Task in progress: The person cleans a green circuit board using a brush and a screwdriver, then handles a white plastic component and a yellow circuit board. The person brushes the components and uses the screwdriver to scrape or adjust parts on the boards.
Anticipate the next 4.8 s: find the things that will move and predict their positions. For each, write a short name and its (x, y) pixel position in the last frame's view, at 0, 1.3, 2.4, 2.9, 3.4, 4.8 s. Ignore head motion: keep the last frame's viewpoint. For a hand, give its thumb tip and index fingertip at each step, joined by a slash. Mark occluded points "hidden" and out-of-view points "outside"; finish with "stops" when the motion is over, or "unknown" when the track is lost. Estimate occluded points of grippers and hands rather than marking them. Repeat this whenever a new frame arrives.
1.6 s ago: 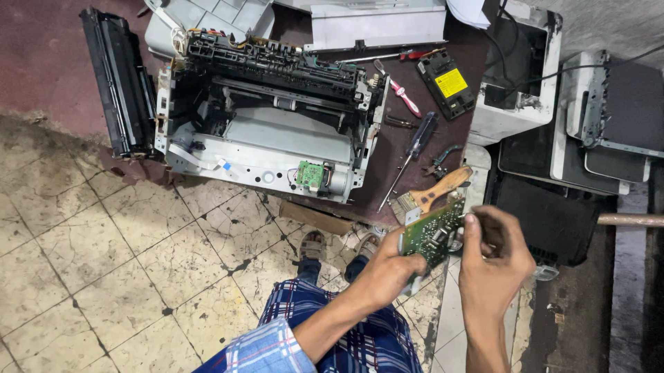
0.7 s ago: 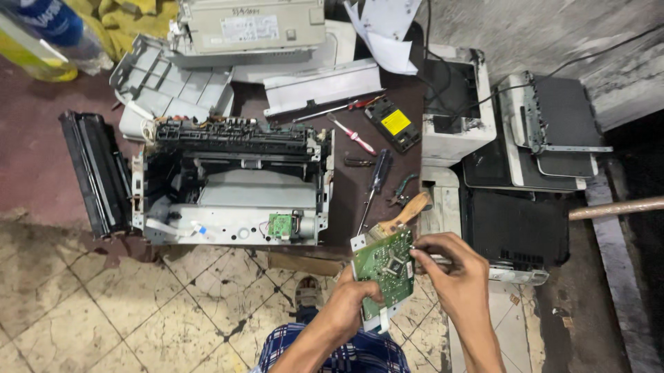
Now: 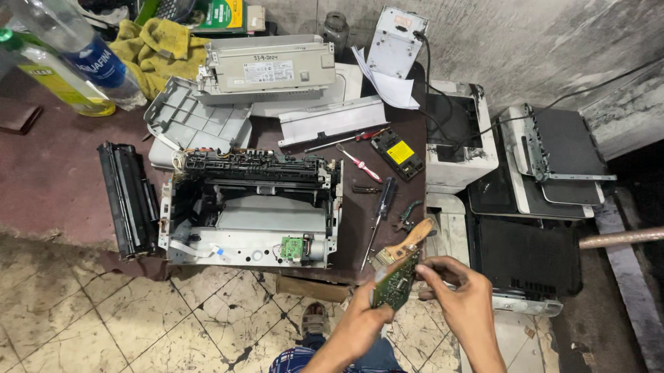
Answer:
green circuit board on metal bracket: (395, 283) (329, 301) (331, 294) (312, 298) (323, 309) (359, 279)
left hand: (391, 313)/(399, 269) (325, 321)/(335, 286) (335, 322)/(333, 271) (312, 326)/(314, 288) (321, 336)/(327, 299) (366, 319)/(362, 260)
right hand: (421, 269)/(420, 264) (348, 241)/(354, 227) (354, 313)/(360, 306) (337, 317)/(340, 305) (375, 237)/(380, 225) (361, 289)/(362, 277)

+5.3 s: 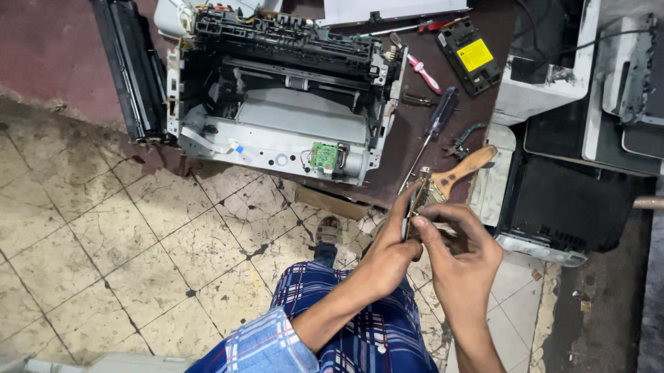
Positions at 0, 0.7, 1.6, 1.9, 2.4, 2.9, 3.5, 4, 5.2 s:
green circuit board on metal bracket: (417, 205) (425, 208) (422, 228) (425, 228) (440, 254) (386, 248) (423, 215) (442, 199) (455, 209)
left hand: (414, 245)/(414, 181) (422, 251)/(422, 187) (424, 258)/(438, 213) (409, 244)/(438, 220) (418, 266)/(443, 245) (373, 261)/(395, 238) (414, 246)/(423, 199) (443, 237)/(440, 178) (455, 245)/(465, 197)
right hand: (419, 221)/(426, 210) (432, 222)/(443, 209) (438, 219)/(433, 210) (448, 210)/(443, 196) (489, 187)/(488, 177) (392, 141)/(394, 129) (453, 197)/(455, 178) (455, 209)/(456, 197) (462, 216)/(466, 209)

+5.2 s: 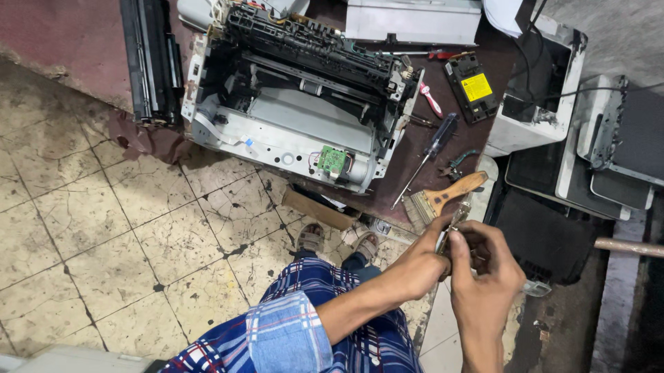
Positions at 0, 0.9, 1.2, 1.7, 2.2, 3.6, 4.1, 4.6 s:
green circuit board on metal bracket: (452, 228) (373, 228) (380, 218) (396, 219) (394, 221) (413, 239) (426, 240) (431, 270)
long screwdriver with translucent blue handle: (426, 157) (440, 152) (531, 237) (561, 273) (564, 281) (584, 307) (602, 340) (661, 323)
left hand: (448, 262)/(460, 218) (361, 237)/(387, 175) (377, 233)/(389, 162) (396, 236)/(402, 160) (395, 232)/(401, 165) (405, 246)/(425, 183) (420, 255)/(439, 177) (413, 283)/(455, 225)
right hand: (460, 234)/(464, 229) (436, 153)/(438, 145) (500, 247)/(514, 222) (505, 267)/(524, 260) (506, 267)/(523, 263) (493, 280)/(522, 278) (510, 281)/(548, 289) (609, 285)/(645, 298)

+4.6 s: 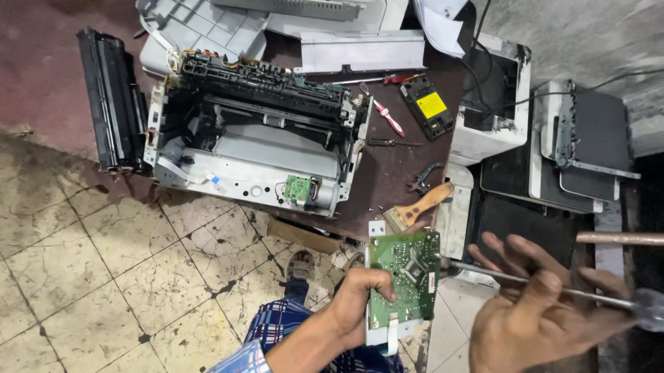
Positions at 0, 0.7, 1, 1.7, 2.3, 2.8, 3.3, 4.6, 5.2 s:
green circuit board on metal bracket: (404, 280) (404, 276) (402, 278) (408, 299) (460, 313) outside outside outside outside
long screwdriver with translucent blue handle: (597, 297) (565, 294) (560, 272) (622, 367) (592, 356) outside outside outside outside
left hand: (386, 293)/(423, 234) (395, 287)/(438, 268) (396, 285)/(439, 266) (408, 302)/(428, 303) (476, 341)/(478, 345) outside/(489, 363) outside/(541, 347) outside/(511, 330) outside/(513, 336)
right hand: (552, 270)/(588, 278) (518, 247)/(532, 250) (508, 254)/(530, 236) (499, 309)/(553, 285) outside/(545, 345) outside outside outside outside

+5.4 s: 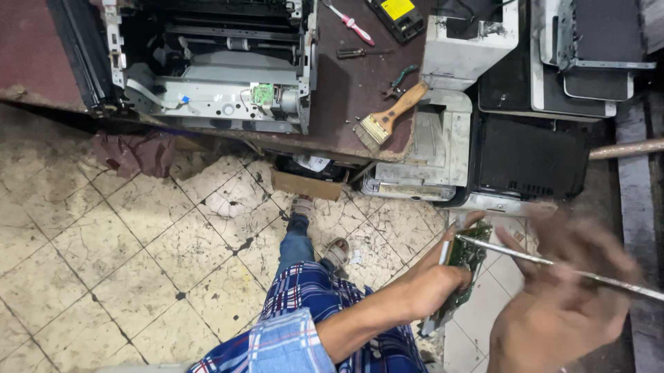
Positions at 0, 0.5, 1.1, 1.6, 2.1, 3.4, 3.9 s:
green circuit board on metal bracket: (459, 271) (457, 276) (439, 273) (390, 232) (305, 172) (381, 214) (385, 212)
long screwdriver with translucent blue handle: (597, 278) (579, 304) (560, 294) (523, 225) (365, 104) (346, 67) (346, 67)
wooden-handled paintbrush: (389, 117) (389, 117) (389, 117) (389, 117) (389, 117) (472, 218) (476, 193)
left hand: (466, 277)/(481, 206) (470, 287)/(476, 215) (449, 281)/(478, 211) (410, 244)/(430, 179) (317, 195)/(323, 156) (371, 219)/(379, 199) (364, 223)/(377, 193)
right hand: (553, 251)/(585, 235) (534, 268)/(573, 255) (498, 258)/(508, 258) (445, 197)/(457, 197) (360, 106)/(364, 112) (431, 200)/(453, 193) (449, 200)/(460, 190)

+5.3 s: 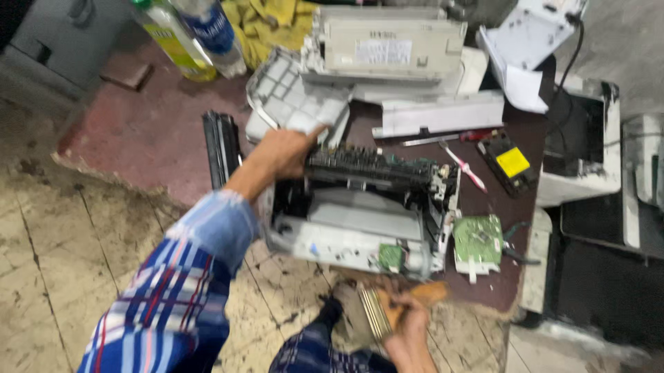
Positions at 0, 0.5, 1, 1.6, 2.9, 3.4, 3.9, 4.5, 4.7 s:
green circuit board on metal bracket: (477, 243) (477, 243) (477, 243) (477, 243) (504, 274) outside (422, 364) (428, 359) (423, 348)
wooden-handled paintbrush: (392, 306) (520, 236) (464, 187) (548, 279) (515, 338) stops
open printer chassis: (361, 209) (395, 230) (393, 201) (401, 208) (403, 217) stops
left hand: (312, 173)/(323, 128) (345, 248)/(305, 250) (378, 267)/(329, 251) (381, 316)/(395, 277) (379, 313)/(395, 268) (393, 354)/(390, 319) (376, 322)/(377, 305) (382, 319)/(383, 298) (377, 309)/(367, 284)
right hand: (396, 295)/(383, 283) (503, 222)/(486, 209) (445, 165)/(436, 163) (521, 261)/(526, 264) (516, 226)/(523, 215) (436, 343)/(420, 336) (416, 319)/(447, 295) (430, 305)/(437, 301) (429, 301)/(437, 296)

